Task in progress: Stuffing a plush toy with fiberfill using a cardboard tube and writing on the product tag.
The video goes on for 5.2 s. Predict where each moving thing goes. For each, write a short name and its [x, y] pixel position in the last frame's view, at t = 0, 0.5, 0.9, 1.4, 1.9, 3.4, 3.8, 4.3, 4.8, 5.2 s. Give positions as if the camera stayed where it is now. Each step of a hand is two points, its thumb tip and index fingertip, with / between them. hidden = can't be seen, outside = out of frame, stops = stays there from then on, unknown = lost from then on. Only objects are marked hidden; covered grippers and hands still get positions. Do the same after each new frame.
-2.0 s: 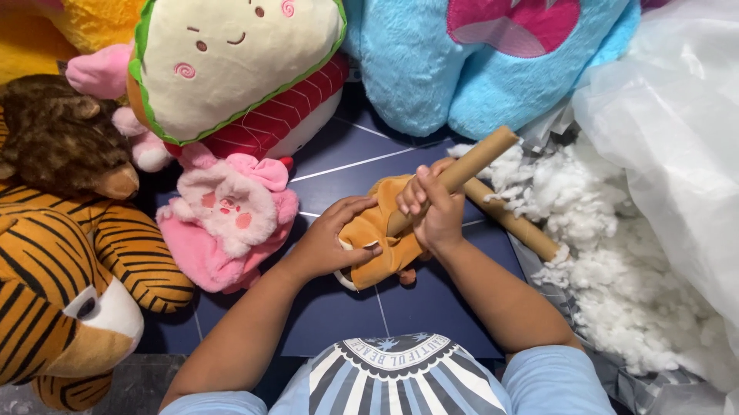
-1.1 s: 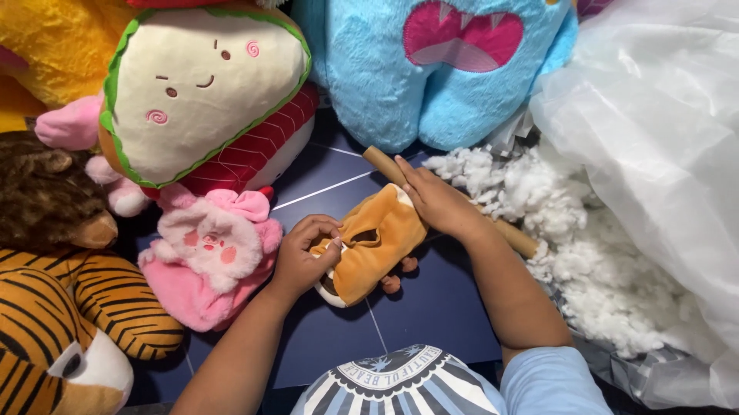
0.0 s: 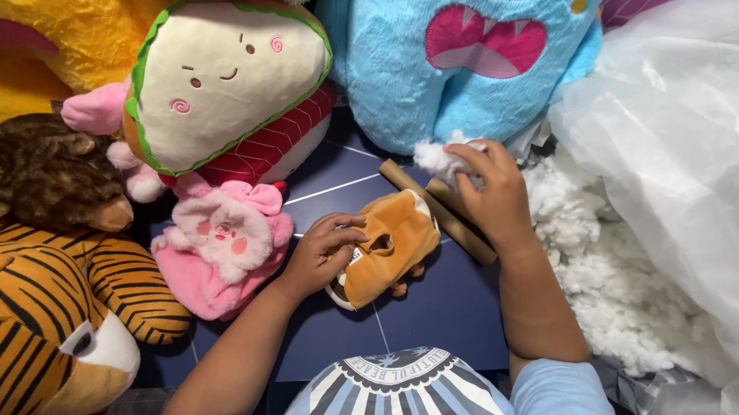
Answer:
small white fiberfill clump: [448, 159] [367, 249] [371, 249] [374, 238] [367, 223] [372, 233] [375, 231] [379, 229] [381, 247] [372, 247]
left hand: [352, 243]/[367, 238] [353, 250]/[364, 242] [356, 272]/[348, 262] [362, 265]/[359, 257] [359, 257]/[355, 249] [354, 241]/[354, 238] [360, 246]/[358, 243] [359, 245]/[357, 241] [361, 247]/[361, 244] [362, 248]/[363, 246]
right hand: [459, 170]/[447, 147] [378, 266]/[361, 239] [379, 266]/[376, 262] [364, 240]/[371, 228] [366, 253]/[371, 248] [382, 240]/[364, 229] [362, 244]/[367, 233] [399, 231]/[381, 217] [387, 250]/[372, 249] [376, 252]/[364, 241]

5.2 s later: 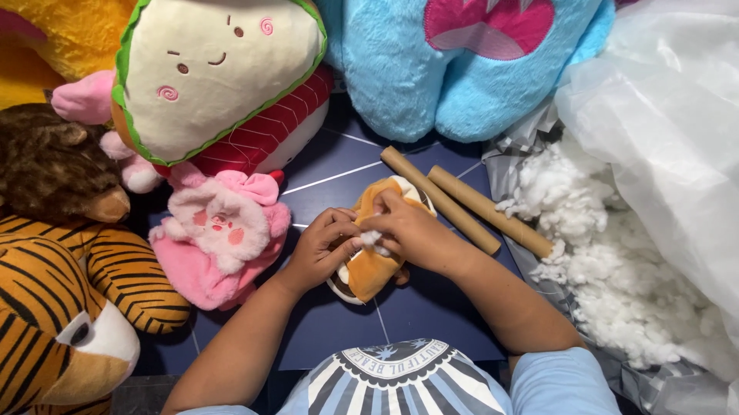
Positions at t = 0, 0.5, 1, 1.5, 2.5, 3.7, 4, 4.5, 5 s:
orange plush toy skin: [376, 243] [377, 243] [374, 243] [376, 242] [381, 242] [367, 247] [371, 247] [368, 255] [374, 261]
cardboard tube: [440, 199] [440, 199] [440, 199] [440, 199] [430, 192] [422, 231] [448, 204] [422, 242] [449, 255]
left hand: [360, 240]/[361, 238] [362, 241]/[361, 241] [360, 240]/[360, 240] [359, 239]/[359, 239] [377, 273]/[358, 208] [364, 263]/[359, 216] [368, 263]/[361, 214] [372, 264]/[367, 221] [378, 280]/[371, 227]
right hand: [376, 244]/[364, 233] [383, 250]/[374, 256] [369, 243]/[367, 232] [391, 211]/[387, 197] [424, 201]/[426, 190] [391, 218]/[407, 228] [424, 191]/[441, 200] [382, 234]/[401, 246] [404, 249]/[430, 260]

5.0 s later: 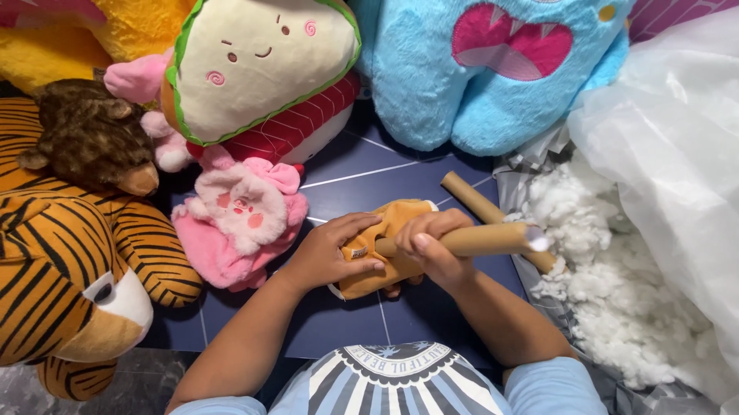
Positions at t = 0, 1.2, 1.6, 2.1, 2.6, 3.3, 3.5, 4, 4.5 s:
orange plush toy skin: [381, 250] [395, 239] [399, 237] [395, 238] [389, 240] [392, 242] [381, 247] [388, 246] [388, 244]
cardboard tube: [456, 242] [389, 304] [395, 297] [476, 211] [455, 190] [476, 179] [447, 186] [469, 195] [474, 184]
right hand: [413, 235]/[437, 249] [359, 296]/[376, 307] [360, 289]/[376, 302] [447, 201]/[463, 212] [416, 199]/[432, 200] [456, 182]/[472, 183] [408, 201]/[423, 201] [428, 205]/[442, 208] [444, 198]/[458, 201]

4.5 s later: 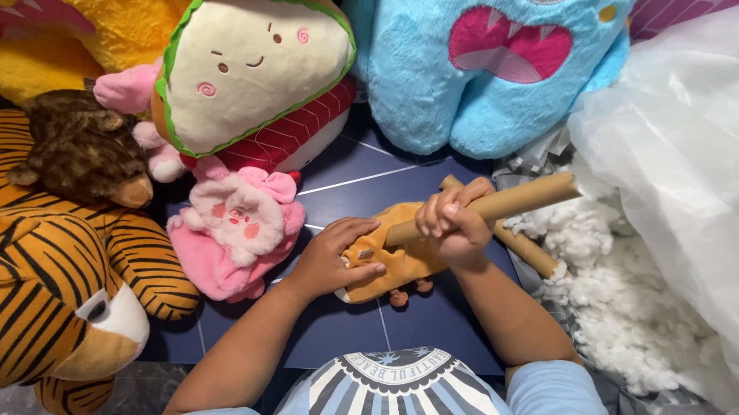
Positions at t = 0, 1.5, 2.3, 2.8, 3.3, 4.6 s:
cardboard tube: [479, 210] [441, 233] [445, 228] [445, 227] [447, 227] [451, 219]
left hand: [382, 269]/[379, 223] [381, 277]/[380, 230] [394, 389]/[424, 384] unknown
right hand: [447, 208]/[461, 210] [395, 237]/[400, 237] [399, 235]/[401, 233] [401, 233]/[401, 232] [405, 236]/[400, 230] [461, 195]/[465, 207]

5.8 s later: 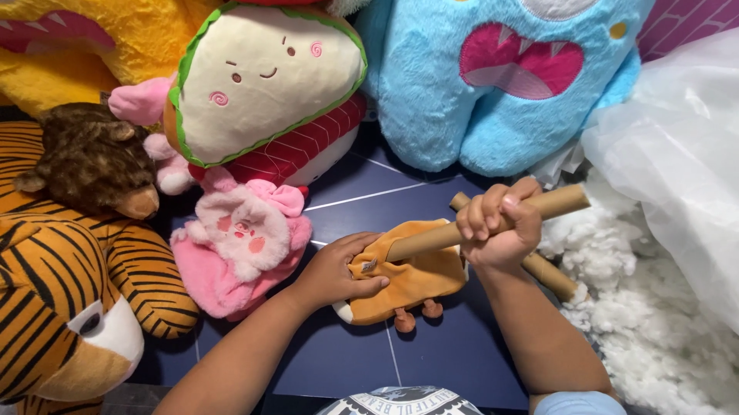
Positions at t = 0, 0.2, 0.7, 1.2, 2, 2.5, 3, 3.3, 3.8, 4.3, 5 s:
orange plush toy skin: [400, 273] [394, 277] [394, 275] [413, 261] [398, 264] [405, 278] [406, 291] [403, 280] [395, 256] [399, 262] [398, 267]
cardboard tube: [485, 225] [454, 240] [468, 270] [525, 294] [408, 281] [593, 242] [436, 235] [451, 231] stops
white fiberfill clump: hidden hidden hidden hidden hidden [596, 225] [596, 225] [596, 225] [581, 231] hidden hidden
left hand: [385, 285]/[385, 234] [387, 286]/[389, 237] [388, 285]/[388, 233] [373, 281]/[377, 253] [381, 282]/[381, 245] [357, 293]/[379, 264] [358, 295]/[380, 265] [356, 288]/[377, 255] [356, 272]/[366, 235] [389, 269]/[381, 217] [424, 210]/[423, 178]
right hand: [505, 200]/[515, 209] [449, 221]/[459, 228] [447, 247]/[459, 263] [479, 258]/[491, 274] [386, 243]/[402, 255] [583, 213]/[614, 180] [395, 228]/[378, 191] [511, 210]/[515, 184] [566, 237]/[557, 210] [511, 186]/[503, 183] [423, 228]/[470, 145]

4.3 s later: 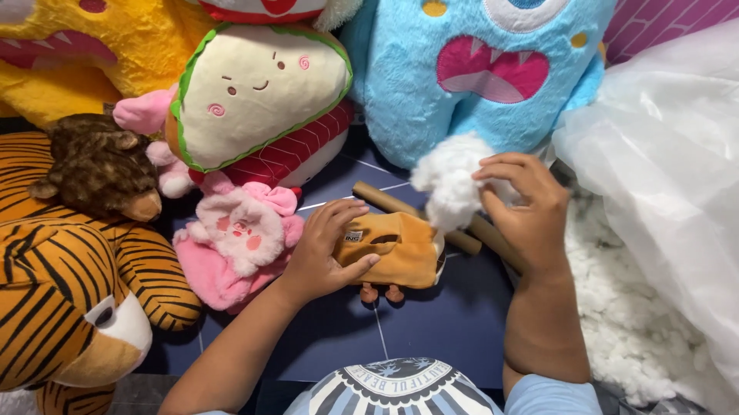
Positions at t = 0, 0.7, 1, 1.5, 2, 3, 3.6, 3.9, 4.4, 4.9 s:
white fiberfill clump: hidden [438, 179] [408, 180] [400, 172] [362, 147] [373, 218] [361, 241] [378, 232] [381, 212] [375, 220]
white fiberfill clump: hidden hidden hidden [425, 198] [502, 179] [499, 212] stops
left hand: [376, 258]/[368, 210] [407, 204]/[405, 174] [407, 193]/[396, 173] [393, 183]/[389, 166] [358, 157]/[353, 151] [370, 244]/[368, 227] [363, 226]/[364, 219] [368, 229]/[372, 221] [386, 250]/[386, 243] [374, 244]/[371, 239]
right hand: [483, 180]/[475, 178] [406, 219]/[442, 145] [406, 218]/[434, 137] [403, 220]/[431, 141] [530, 173]/[517, 160] [407, 243]/[389, 230] [378, 264]/[373, 259] [390, 250]/[392, 253] [393, 240]/[390, 216] [400, 245]/[384, 232]

